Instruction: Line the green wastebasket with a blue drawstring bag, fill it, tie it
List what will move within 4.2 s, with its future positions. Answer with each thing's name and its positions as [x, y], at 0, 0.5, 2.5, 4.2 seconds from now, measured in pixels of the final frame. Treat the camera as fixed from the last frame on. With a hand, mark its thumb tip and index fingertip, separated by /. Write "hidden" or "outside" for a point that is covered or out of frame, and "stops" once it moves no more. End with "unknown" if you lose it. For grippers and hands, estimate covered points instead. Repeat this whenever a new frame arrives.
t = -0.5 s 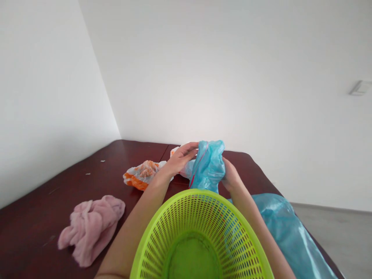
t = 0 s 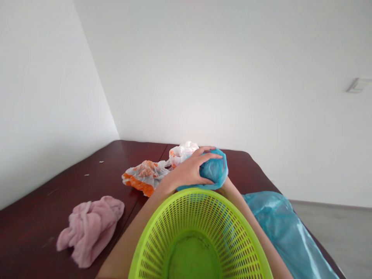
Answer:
blue drawstring bag: [212, 170] [205, 162] [188, 160] [319, 163]
left hand: [215, 186]/[222, 159] [202, 153]/[200, 148] [185, 142]/[192, 133] outside
right hand: [193, 166]/[198, 159] [234, 149]/[211, 147] [223, 159]/[219, 154] outside

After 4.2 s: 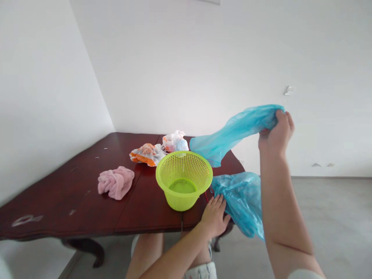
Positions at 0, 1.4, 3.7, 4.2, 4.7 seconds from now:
blue drawstring bag: [235, 132] [240, 190] [236, 177] stops
left hand: [233, 216]/[227, 200] [200, 246]/[206, 242] unknown
right hand: [276, 109]/[278, 121] [234, 209]/[231, 196] [211, 193]/[213, 184] stops

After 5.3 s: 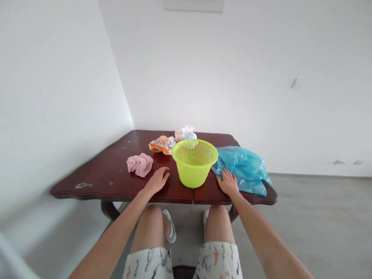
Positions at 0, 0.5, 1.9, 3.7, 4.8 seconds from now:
blue drawstring bag: [242, 164] [242, 164] [241, 165] [244, 189] [248, 219]
left hand: [168, 173]/[169, 171] [171, 174]/[171, 169] [171, 174]/[172, 169] [171, 174]/[171, 169] [207, 255]/[206, 227]
right hand: [218, 176]/[220, 170] [218, 176]/[220, 170] [233, 175]/[230, 173] [243, 185]/[242, 180] [225, 267]/[227, 252]

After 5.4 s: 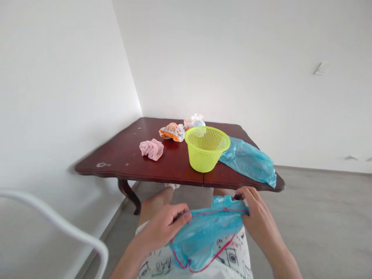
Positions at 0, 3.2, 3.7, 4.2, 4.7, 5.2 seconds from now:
blue drawstring bag: [208, 231] hidden [209, 150] [208, 150] [209, 144] [208, 141]

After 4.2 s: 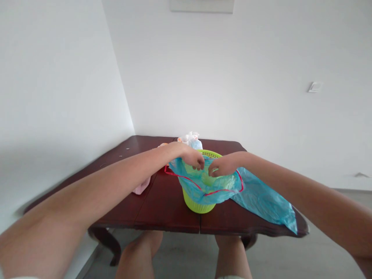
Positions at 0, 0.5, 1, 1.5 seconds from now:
blue drawstring bag: [206, 182] [206, 172] [204, 173] [200, 172]
left hand: [203, 163]/[205, 160] [198, 155]/[202, 153] [178, 180]/[182, 174] [179, 185]/[175, 186]
right hand: [211, 172]/[210, 168] [217, 158]/[216, 154] [233, 192]/[226, 181] [225, 188]/[217, 181]

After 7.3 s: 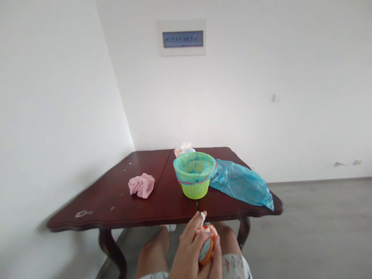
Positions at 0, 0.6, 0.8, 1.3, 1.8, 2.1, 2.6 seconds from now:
orange and white plastic bag: [205, 243] [209, 263] [208, 263] [182, 147] [194, 171] stops
left hand: [206, 254]/[213, 233] [219, 273]/[202, 227] [216, 269]/[217, 238] [193, 151]/[182, 141] [193, 189]/[194, 173] [187, 189]/[187, 186] [183, 178]/[183, 178]

